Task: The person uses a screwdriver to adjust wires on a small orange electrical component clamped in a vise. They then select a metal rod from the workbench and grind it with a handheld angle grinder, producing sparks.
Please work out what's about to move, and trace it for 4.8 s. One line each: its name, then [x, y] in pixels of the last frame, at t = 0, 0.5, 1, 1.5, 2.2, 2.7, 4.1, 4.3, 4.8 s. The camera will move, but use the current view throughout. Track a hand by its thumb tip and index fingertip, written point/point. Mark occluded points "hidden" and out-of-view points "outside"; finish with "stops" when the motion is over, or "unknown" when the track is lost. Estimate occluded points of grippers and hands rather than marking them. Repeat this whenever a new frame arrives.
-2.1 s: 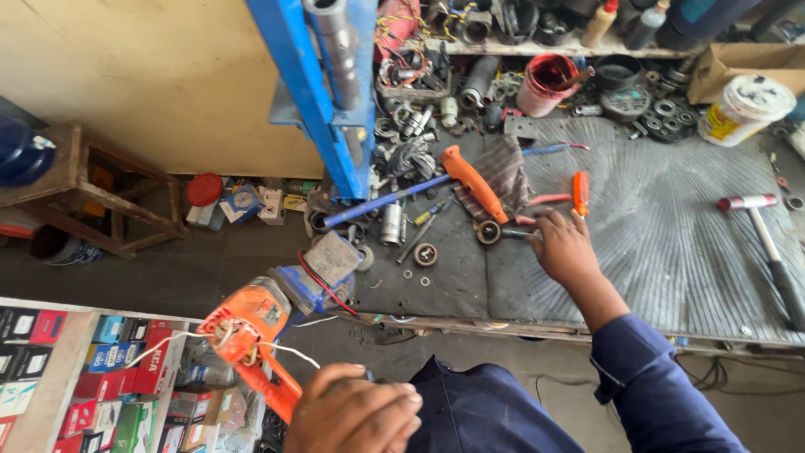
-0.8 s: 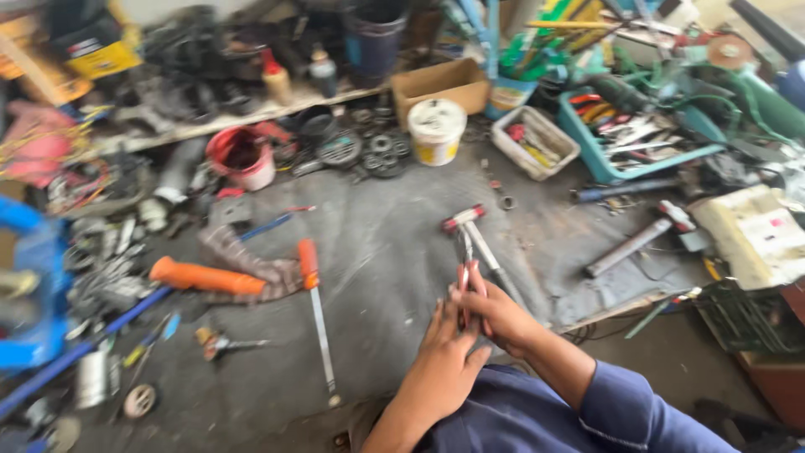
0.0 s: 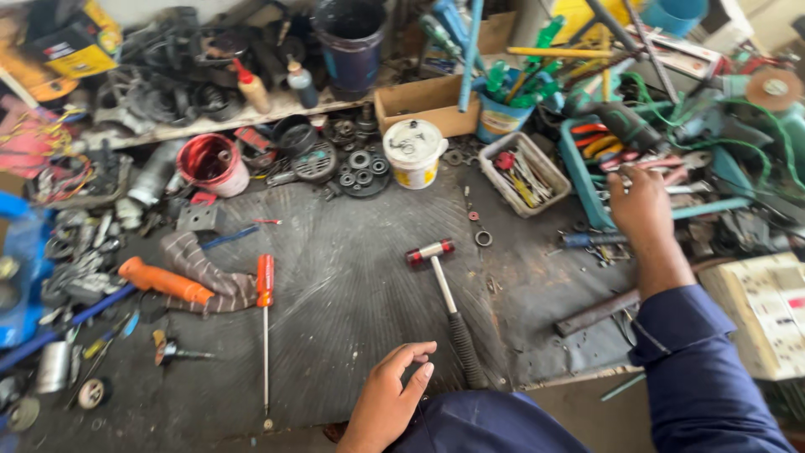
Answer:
pink-handled pliers: [654, 167] [625, 162] [625, 162] [625, 162] hidden hidden hidden hidden hidden
yellow long-nose pliers: [601, 147] [610, 128] [579, 187] [388, 369] [352, 317] stops
green-handled screwdriver: hidden hidden hidden hidden [610, 61] [604, 84] hidden hidden hidden
yellow T-handle wrench: [560, 53] [560, 53] [560, 53] [560, 53] [560, 53] [560, 53] [542, 45] [547, 47] [565, 28]
left hand: [429, 367]/[431, 346] [415, 376]/[415, 353] [417, 377]/[424, 359] [390, 355]/[400, 335] [370, 364]/[347, 345] [373, 363]/[355, 345] stops
right hand: [613, 173]/[630, 162] [607, 144]/[599, 137] [616, 198]/[600, 188] [447, 379]/[422, 363] [604, 61]/[619, 39] [660, 67]/[657, 51] [550, 69]/[560, 60] [564, 79]/[563, 66] [559, 70]/[560, 62]

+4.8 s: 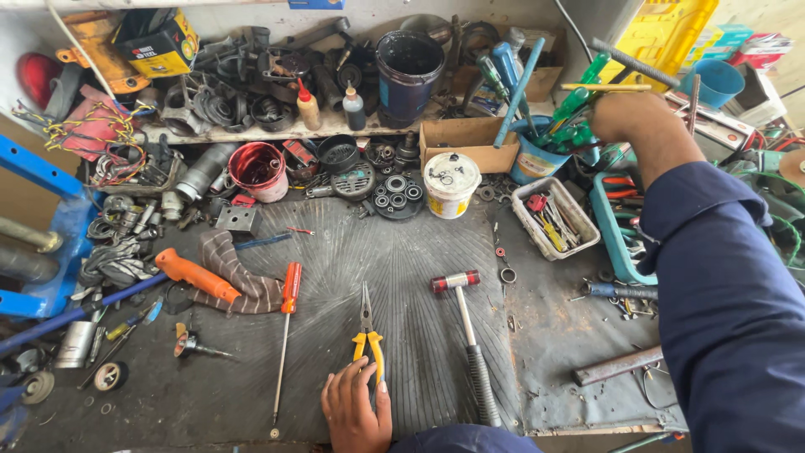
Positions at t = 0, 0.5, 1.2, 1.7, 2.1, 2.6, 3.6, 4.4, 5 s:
green-handled screwdriver: hidden hidden hidden hidden [585, 140] [684, 179] [468, 325] [453, 350] [629, 192]
yellow T-handle wrench: [606, 87] [584, 85] [593, 96] [593, 97] [616, 104] stops
left hand: [381, 385]/[370, 364] [384, 385]/[373, 363] [382, 385]/[371, 364] [383, 385]/[371, 364] [383, 385]/[372, 364] [382, 385]/[371, 365] [381, 391]/[383, 356] [381, 382]/[384, 355] [394, 388]/[387, 365]
right hand: [596, 124]/[598, 116] [592, 116]/[598, 102] [604, 108]/[605, 97] [601, 117]/[611, 103] [576, 140]/[591, 131] [750, 173]/[725, 169] [470, 329]/[484, 316] [454, 358]/[470, 324] [622, 199]/[670, 185]

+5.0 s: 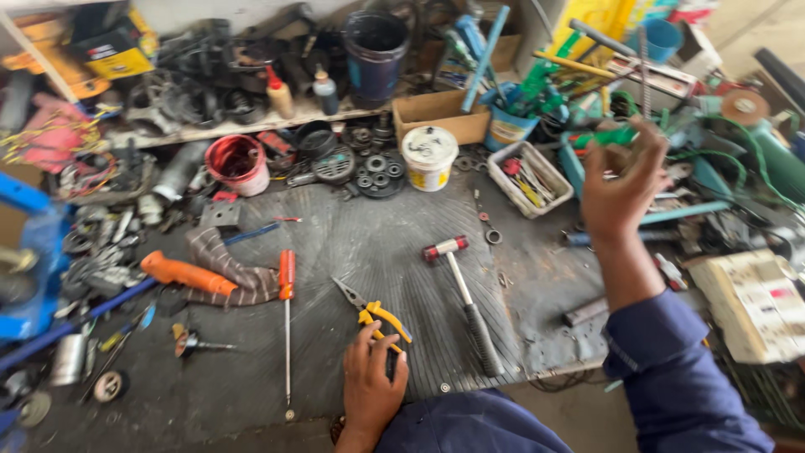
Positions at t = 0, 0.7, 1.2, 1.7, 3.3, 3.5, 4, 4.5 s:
green-handled screwdriver: [596, 140] [541, 99] hidden hidden hidden hidden hidden hidden
yellow T-handle wrench: [575, 65] [575, 65] [575, 65] [575, 65] hidden [556, 58] [547, 71] [560, 75]
right hand: [590, 147]/[631, 127] [547, 101]/[558, 86] [518, 103]/[524, 35] [534, 98]/[512, 92] unknown

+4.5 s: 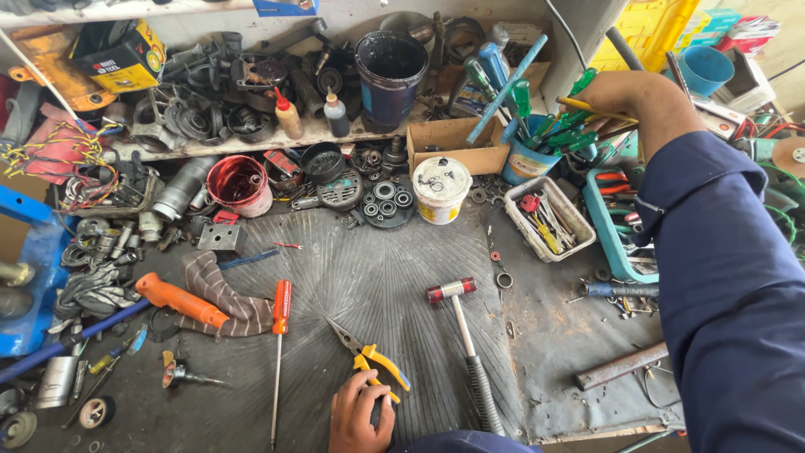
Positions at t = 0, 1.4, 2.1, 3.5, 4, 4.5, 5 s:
green-handled screwdriver: hidden [558, 129] [603, 50] hidden [564, 80] hidden hidden
yellow T-handle wrench: [591, 108] hidden [607, 123] stops
right hand: [559, 106]/[574, 120] [572, 146]/[581, 127] [618, 30]/[627, 29] outside [564, 77]/[569, 60] [563, 76]/[583, 53] [555, 95]/[571, 94]

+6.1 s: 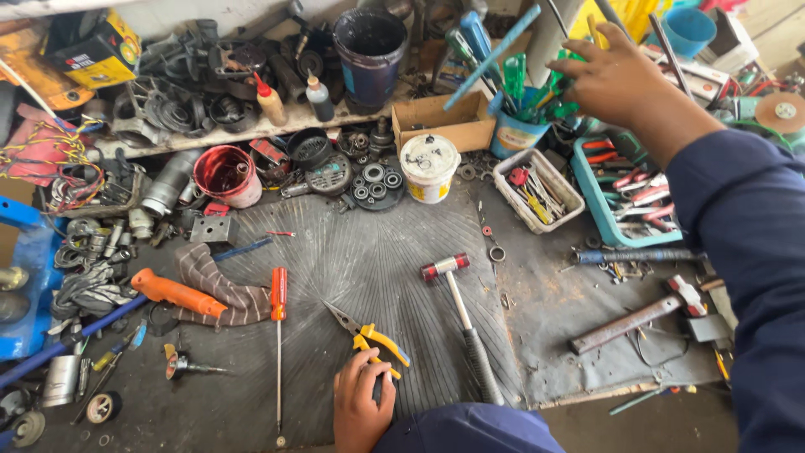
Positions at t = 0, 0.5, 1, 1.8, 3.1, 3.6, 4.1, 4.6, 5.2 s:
yellow long-nose pliers: [362, 335] [362, 335] [362, 335] [362, 335] [362, 335] [362, 335] [362, 335] [364, 339] [318, 339]
red-headed mallet: [464, 320] [464, 320] [464, 320] [464, 320] [464, 320] [464, 320] [464, 320] [467, 316] [430, 312]
green-handled screwdriver: [562, 86] hidden hidden [437, 312] [211, 396] stops
left hand: [388, 376]/[384, 364] [388, 376]/[385, 365] [390, 376]/[387, 365] [388, 354]/[379, 343] [263, 403]/[264, 385] [275, 396]/[283, 386] [375, 395]/[382, 387] [441, 368]/[436, 347] [353, 367]/[347, 342]

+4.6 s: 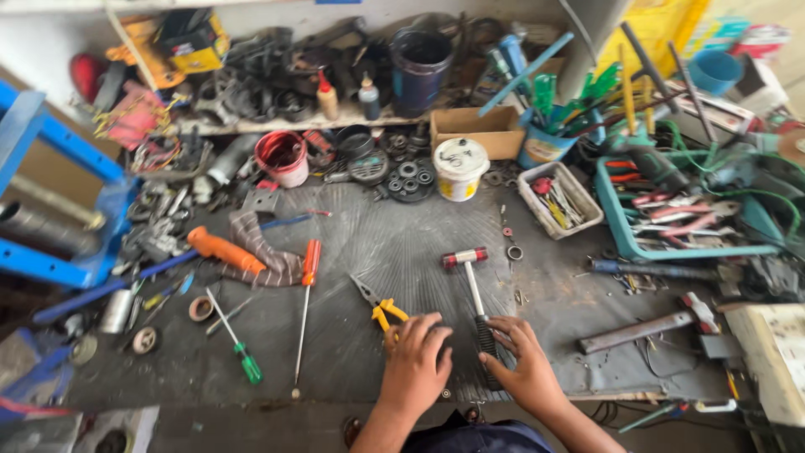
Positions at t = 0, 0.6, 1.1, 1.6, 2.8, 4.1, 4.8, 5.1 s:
yellow long-nose pliers: [381, 308] [337, 305] [281, 291] stops
red-headed mallet: [479, 308] [441, 302] [381, 310] [378, 310] [307, 295] stops
thin metal rod with dark collar: hidden hidden hidden [402, 315] [474, 347] [488, 333] [471, 320] [471, 320]
left hand: [449, 352]/[447, 330] [366, 342]/[363, 318] [354, 357]/[352, 329] [390, 384]/[388, 350] [460, 357]/[461, 343] [407, 296]/[395, 290] [389, 287]/[387, 288] [386, 294]/[394, 285]
right hand: [483, 354]/[490, 318] [443, 350]/[443, 308] [396, 347]/[398, 322] [461, 353]/[470, 325] [486, 354]/[483, 352] [536, 320]/[523, 320] [504, 333]/[501, 325] [498, 335]/[498, 327]

